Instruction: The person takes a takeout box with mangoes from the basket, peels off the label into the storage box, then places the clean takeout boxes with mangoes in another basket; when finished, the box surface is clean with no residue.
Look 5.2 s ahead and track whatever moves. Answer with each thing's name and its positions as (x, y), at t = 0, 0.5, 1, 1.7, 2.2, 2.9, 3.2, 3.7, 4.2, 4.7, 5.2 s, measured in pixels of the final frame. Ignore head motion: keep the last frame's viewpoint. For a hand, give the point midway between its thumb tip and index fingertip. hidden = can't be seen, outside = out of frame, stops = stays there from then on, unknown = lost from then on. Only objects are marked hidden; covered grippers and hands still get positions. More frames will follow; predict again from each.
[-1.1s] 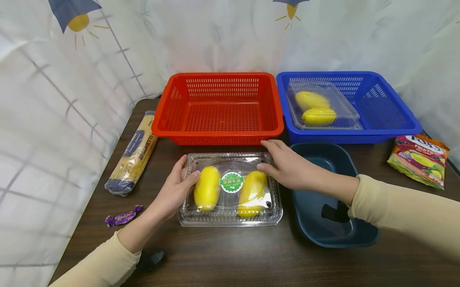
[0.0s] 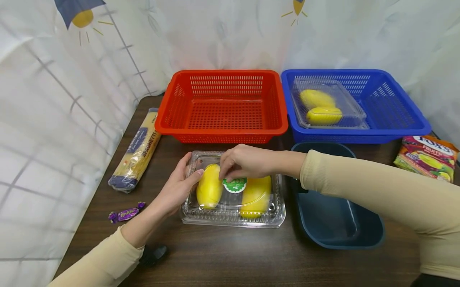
round green and white sticker label: (234, 183) (235, 184) (236, 185) (236, 184) (236, 180) (290, 164) (311, 176) (316, 202) (313, 204) stops
right hand: (216, 184) (218, 186) (219, 187) (217, 184) (220, 176) (284, 155) (306, 168) (311, 195) (308, 196) (308, 197) (312, 197)

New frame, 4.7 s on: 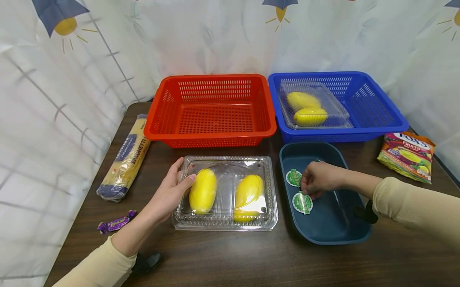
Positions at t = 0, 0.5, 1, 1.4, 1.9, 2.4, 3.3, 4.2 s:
right hand: (298, 196) (302, 196) (296, 179) (261, 157) (248, 171) (243, 172) (248, 171) (247, 169)

